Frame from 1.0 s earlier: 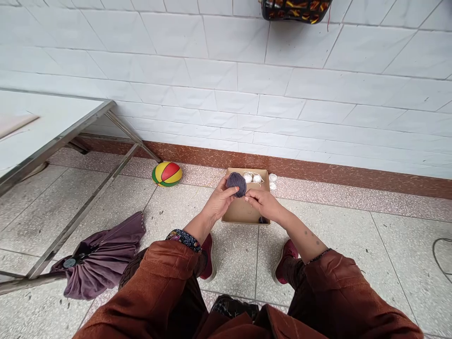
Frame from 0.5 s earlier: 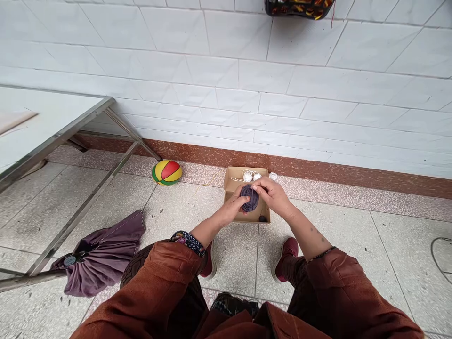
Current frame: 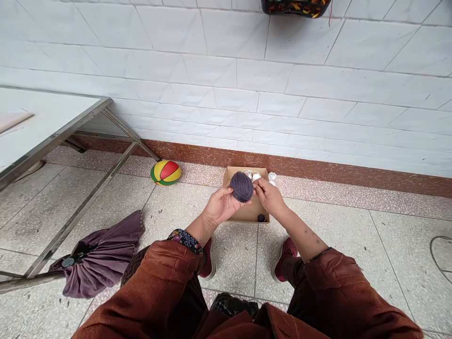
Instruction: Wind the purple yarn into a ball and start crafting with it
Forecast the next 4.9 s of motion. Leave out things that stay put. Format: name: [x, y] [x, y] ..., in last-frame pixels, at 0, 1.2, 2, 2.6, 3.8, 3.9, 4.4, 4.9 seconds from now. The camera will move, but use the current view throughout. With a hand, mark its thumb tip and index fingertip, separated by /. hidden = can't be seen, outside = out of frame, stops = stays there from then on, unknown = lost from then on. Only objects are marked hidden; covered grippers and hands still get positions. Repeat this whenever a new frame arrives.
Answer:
large purple yarn ball: [242, 186] [239, 184] [251, 203] [236, 187] [239, 188] [245, 193] [250, 200] [235, 183]
left hand: [236, 189]/[246, 176] [239, 189]/[240, 177] [250, 214]/[254, 185] [241, 193]/[236, 180] [245, 194]/[241, 180] [249, 200]/[248, 183] [246, 202]/[254, 182] [235, 186]/[235, 174]
right hand: [253, 185]/[253, 190] [252, 189]/[252, 194] [255, 181]/[257, 186] [244, 201]/[244, 206] [248, 196]/[248, 202] [255, 187]/[254, 193] [252, 185]/[253, 191] [244, 197]/[244, 201]

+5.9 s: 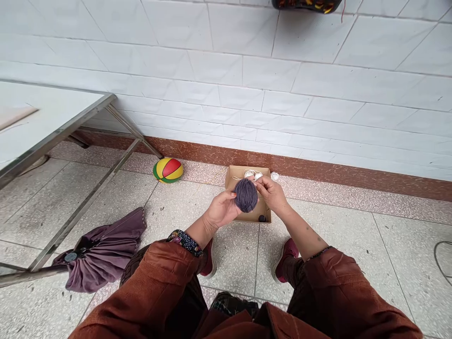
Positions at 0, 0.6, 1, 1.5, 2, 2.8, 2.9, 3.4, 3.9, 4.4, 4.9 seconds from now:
large purple yarn ball: [245, 195] [238, 183] [258, 199] [232, 178] [249, 198] [233, 181] [233, 184] [252, 200] [241, 186] [243, 194] [247, 192]
left hand: [238, 195]/[253, 179] [242, 187]/[236, 173] [256, 206]/[258, 180] [233, 181]/[232, 174] [253, 203]/[255, 188] [235, 182]/[233, 175] [238, 185]/[235, 177] [252, 203]/[255, 183] [235, 188]/[241, 178] [249, 201]/[245, 180] [244, 196]/[249, 182]
right hand: [253, 183]/[257, 190] [248, 198]/[246, 201] [264, 179]/[264, 184] [244, 197]/[244, 202] [258, 183]/[258, 189] [242, 205]/[244, 210] [241, 206]/[242, 210] [259, 179]/[260, 186] [251, 192]/[250, 197] [249, 194]/[249, 200] [255, 188]/[254, 193]

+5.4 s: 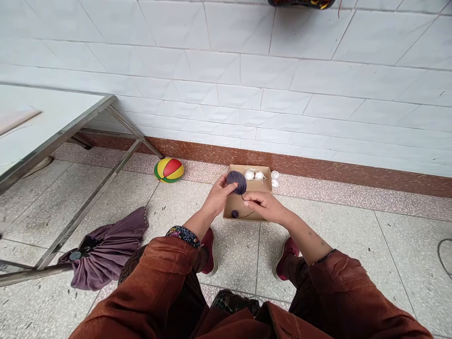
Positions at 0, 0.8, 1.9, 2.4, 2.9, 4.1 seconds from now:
large purple yarn ball: [236, 183] [238, 181] [244, 190] [237, 184] [250, 194] [256, 200]
left hand: [238, 184]/[236, 175] [233, 181]/[238, 174] [242, 192]/[246, 178] [242, 188]/[237, 174] [246, 196]/[254, 179] [254, 200]/[260, 183]
right hand: [244, 203]/[246, 209] [251, 190]/[251, 194] [254, 186]/[254, 191] [246, 200]/[247, 205] [258, 183]/[257, 189] [265, 180]/[265, 185]

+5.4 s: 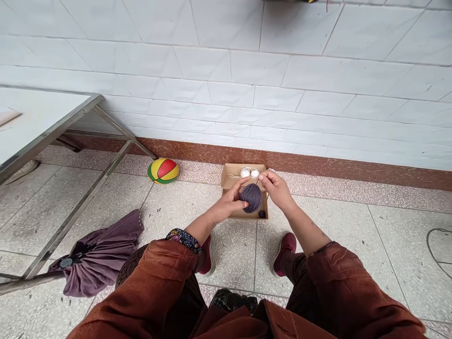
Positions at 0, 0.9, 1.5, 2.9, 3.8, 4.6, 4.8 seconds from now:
large purple yarn ball: [251, 198] [232, 182] [244, 189] [233, 183] [223, 175] [231, 183] [221, 177]
left hand: [249, 204]/[252, 178] [236, 188]/[231, 173] [242, 195]/[245, 175] [237, 190]/[229, 170] [226, 178]/[217, 161] [232, 191]/[227, 163] [224, 183]/[216, 161]
right hand: [259, 176]/[260, 182] [243, 196]/[244, 200] [252, 184]/[254, 190] [242, 200]/[243, 205] [239, 196]/[238, 201] [244, 185]/[245, 190] [232, 202]/[234, 206]

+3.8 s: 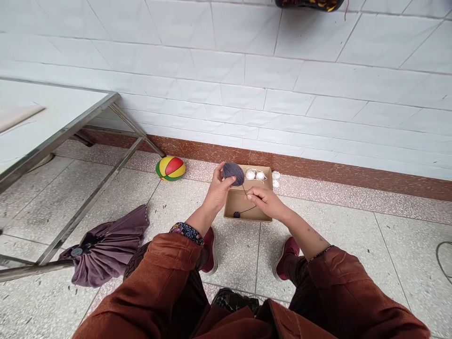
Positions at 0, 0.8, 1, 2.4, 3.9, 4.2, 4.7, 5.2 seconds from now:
large purple yarn ball: [233, 174] [241, 182] [231, 177] hidden [246, 186] [248, 185] [238, 178] [272, 211]
left hand: [235, 177]/[227, 161] [243, 190]/[238, 163] [234, 182]/[226, 161] unknown
right hand: [248, 196]/[246, 200] [253, 186]/[253, 191] [241, 201]/[242, 206] [236, 213]/[237, 214] [275, 206]/[270, 206] [286, 194]/[279, 193] [291, 214]/[283, 213] [287, 168]/[283, 173]

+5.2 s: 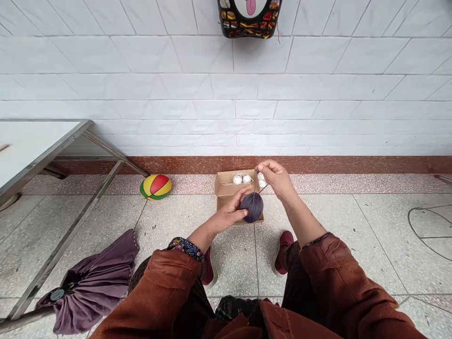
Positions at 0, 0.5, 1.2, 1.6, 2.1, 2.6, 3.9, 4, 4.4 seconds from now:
large purple yarn ball: [251, 206] [239, 196] [228, 186] [246, 200] [226, 183] [241, 200] [241, 197] [246, 202] [237, 193]
left hand: [249, 211]/[252, 187] [234, 201]/[239, 183] [236, 191]/[228, 179] [244, 209]/[245, 182] [227, 188]/[226, 178] [243, 208]/[243, 187] [245, 207]/[244, 183] [246, 211]/[247, 183] [234, 200]/[238, 179]
right hand: [258, 166]/[257, 171] [243, 190]/[243, 195] [240, 197]/[241, 203] [248, 179]/[249, 184] [239, 196]/[240, 202] [246, 184]/[246, 189] [248, 181]/[248, 186] [248, 180]/[249, 185] [246, 189]/[248, 195]

